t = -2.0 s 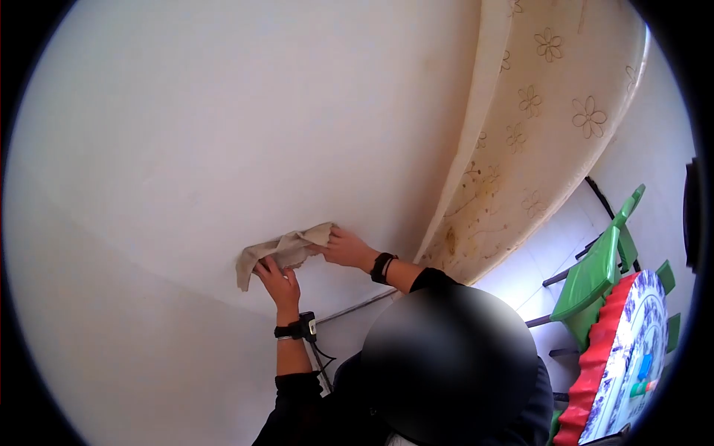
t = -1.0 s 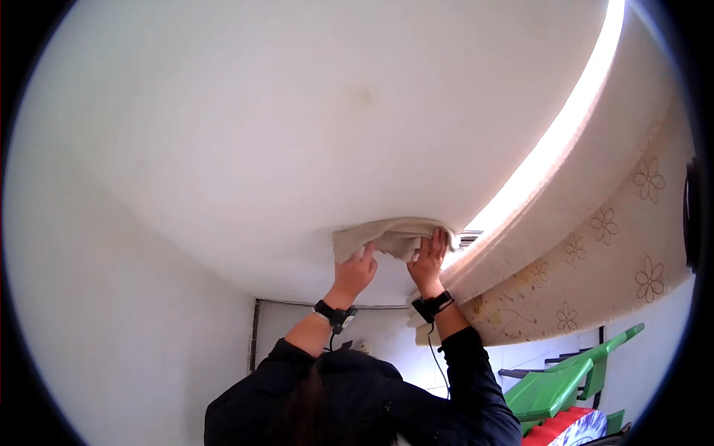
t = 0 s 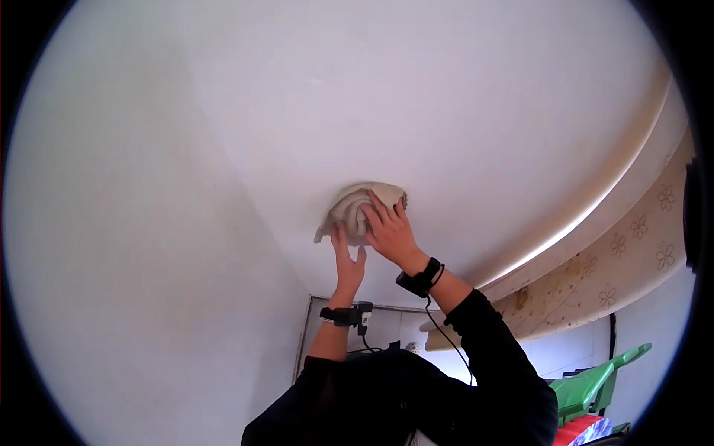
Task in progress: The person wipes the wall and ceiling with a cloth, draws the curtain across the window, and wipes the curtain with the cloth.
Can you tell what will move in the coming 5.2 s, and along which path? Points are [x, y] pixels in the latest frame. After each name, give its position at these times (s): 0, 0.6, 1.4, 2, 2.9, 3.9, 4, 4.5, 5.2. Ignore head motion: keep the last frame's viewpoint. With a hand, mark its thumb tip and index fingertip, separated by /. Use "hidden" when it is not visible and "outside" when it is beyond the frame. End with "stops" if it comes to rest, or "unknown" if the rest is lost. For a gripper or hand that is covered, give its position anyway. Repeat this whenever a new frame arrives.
grey-beige cleaning cloth: [357, 209] [360, 197] [452, 170] [443, 225] [363, 233] [392, 227] [394, 214] [387, 233] [387, 233]
left hand: [363, 248]/[344, 223] [356, 216]/[338, 194] [439, 205]/[445, 161] [437, 239]/[445, 223] [352, 230]/[349, 209] [370, 203]/[378, 209] [364, 196]/[373, 203] [358, 215]/[365, 223] [347, 219]/[356, 220]
right hand: [373, 228]/[368, 206] [391, 225]/[382, 202] [486, 195]/[499, 166] [439, 247]/[448, 234] [387, 246]/[394, 247] [429, 210]/[418, 211] [434, 201]/[423, 203] [422, 228]/[415, 233] [419, 229]/[413, 226]

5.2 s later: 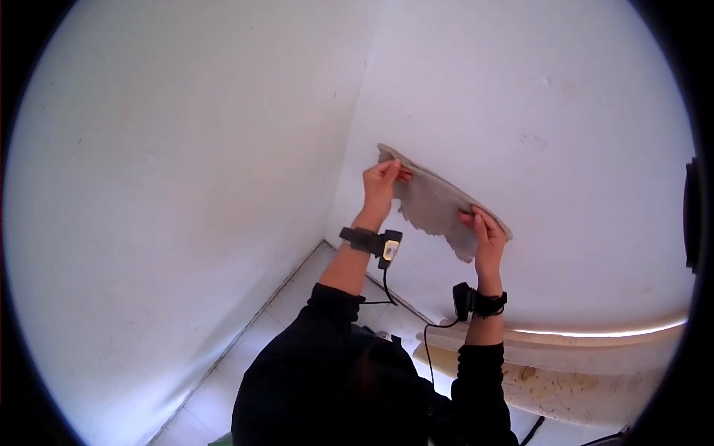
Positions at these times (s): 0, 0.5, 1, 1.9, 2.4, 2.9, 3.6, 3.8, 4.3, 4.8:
grey-beige cleaning cloth: [437, 202] [433, 233] [437, 233] [517, 297] [562, 258] [601, 261] [638, 250] [607, 264] [653, 277] [543, 298]
left hand: [398, 163]/[407, 170] [394, 222]/[400, 221] [389, 216]/[402, 221] [493, 253]/[498, 267] [552, 229]/[556, 229] [589, 229]/[589, 237] [630, 212]/[631, 219] [601, 226]/[602, 229] [653, 247]/[654, 249] [531, 274]/[534, 273]
right hand: [476, 217]/[470, 209] [453, 235]/[446, 236] [475, 248]/[466, 243] [548, 318]/[541, 306] [582, 290]/[576, 287] [617, 292]/[613, 277] [651, 286]/[645, 271] [627, 289]/[621, 279] [664, 304]/[661, 290] [566, 307]/[557, 305]

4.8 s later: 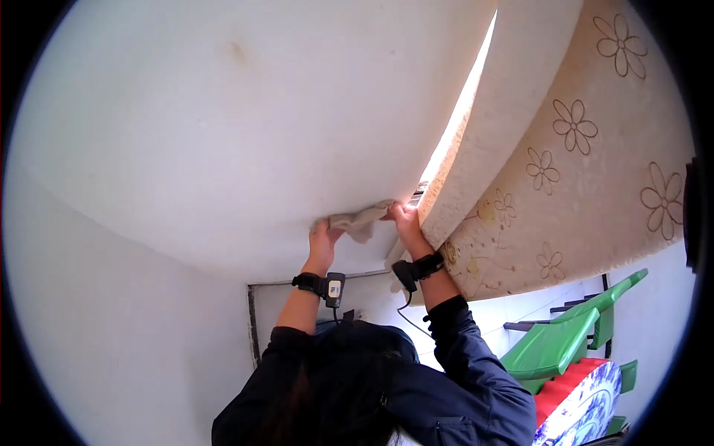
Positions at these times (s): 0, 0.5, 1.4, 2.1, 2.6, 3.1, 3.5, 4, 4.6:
grey-beige cleaning cloth: [359, 221] [358, 240] [345, 208] [352, 198] [354, 189] [359, 207] [365, 194] [370, 182] [356, 120]
left hand: [325, 219]/[333, 213] [315, 240]/[335, 256] [318, 207]/[327, 198] [303, 200]/[316, 193] [290, 192]/[305, 183] [314, 204]/[327, 197] [319, 196]/[333, 186] [337, 185]/[344, 177] [285, 144]/[303, 133]
right hand: [393, 204]/[384, 210] [398, 227]/[389, 229] [382, 200]/[378, 205] [397, 193]/[396, 195] [400, 188]/[400, 190] [371, 216]/[385, 196] [373, 201]/[390, 180] [366, 194]/[383, 176] [366, 130]/[378, 104]

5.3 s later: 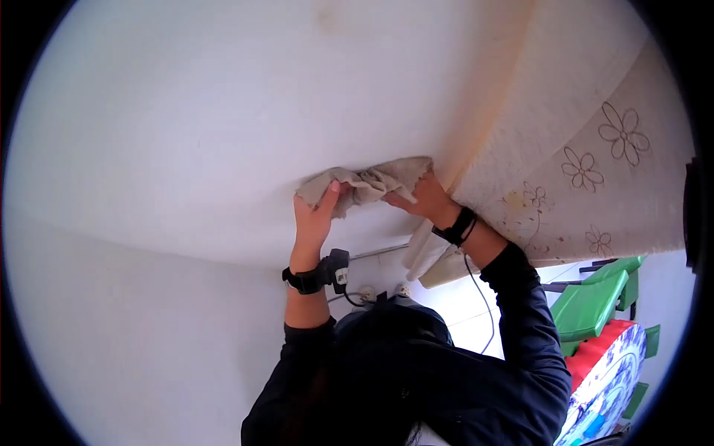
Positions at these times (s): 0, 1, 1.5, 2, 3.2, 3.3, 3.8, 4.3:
grey-beige cleaning cloth: [366, 184] [403, 181] [407, 183] [403, 202] [387, 231] [388, 228] [386, 214] [382, 217]
left hand: [339, 183]/[345, 182] [365, 181]/[370, 179] [387, 166]/[397, 166] [375, 200]/[383, 200] [390, 244]/[396, 241] [382, 239]/[390, 239] [361, 214]/[368, 212] [349, 219]/[352, 221]
right hand: [389, 198]/[383, 186] [430, 187]/[426, 167] [437, 184]/[440, 176] [419, 203]/[418, 208] [393, 238]/[389, 237] [408, 224]/[404, 226] [423, 202]/[419, 204] [409, 208]/[417, 214]

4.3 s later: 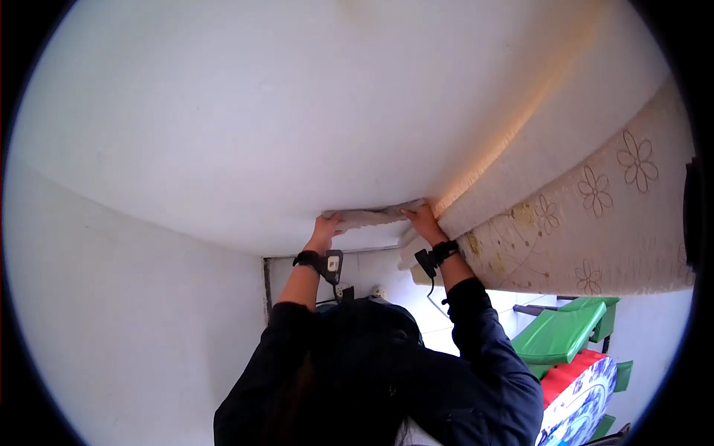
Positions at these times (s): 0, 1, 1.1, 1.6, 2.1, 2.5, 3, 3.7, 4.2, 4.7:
grey-beige cleaning cloth: [374, 215] [321, 190] [278, 170] [279, 212] [240, 184] [264, 210] [216, 216] [224, 205] [273, 207] [504, 324]
left hand: [340, 211]/[342, 214] [256, 189]/[271, 184] [205, 173]/[219, 164] [239, 203]/[249, 206] [220, 175]/[232, 183] [249, 201]/[253, 202] [185, 210]/[197, 207] [186, 218]/[194, 210] [229, 210]/[235, 205] [387, 275]/[406, 251]
right hand: [402, 210]/[408, 217] [372, 177]/[369, 181] [334, 155]/[329, 155] [299, 210]/[303, 212] [252, 181]/[255, 182] [272, 209]/[277, 205] [228, 210]/[238, 204] [254, 202]/[259, 204] [298, 211]/[302, 209] [530, 347]/[551, 307]

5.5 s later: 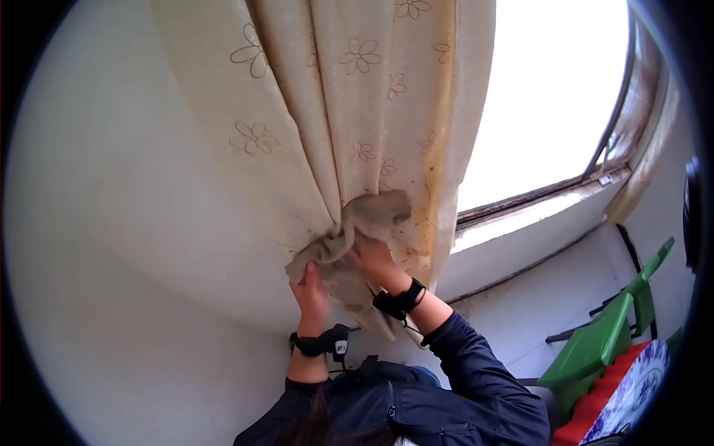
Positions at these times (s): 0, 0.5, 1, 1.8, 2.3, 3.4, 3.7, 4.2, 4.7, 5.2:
grey-beige cleaning cloth: [351, 225] [318, 196] [316, 187] [330, 183] [329, 152] [315, 119] outside [337, 216] [254, 13] [340, 249]
cream floral curtain: [351, 128] [361, 128] [346, 138] [356, 133] [353, 116] [347, 144] [343, 132] [346, 122] [357, 156] [345, 166]
left hand: [310, 264]/[305, 247] [270, 232]/[268, 214] [316, 210]/[304, 191] [331, 209]/[319, 193] [333, 184]/[317, 169] [309, 172]/[299, 137] [269, 16]/outside [318, 253]/[314, 233] [254, 73]/[237, 30] [327, 277]/[322, 260]
right hand: [346, 247]/[348, 228] [309, 210]/[310, 186] [328, 203]/[333, 179] [342, 212]/[349, 187] [340, 189]/[349, 150] [338, 162]/[339, 130] [297, 2]/outside [359, 234]/[361, 207] [285, 53]/[301, 26] [352, 270]/[353, 255]

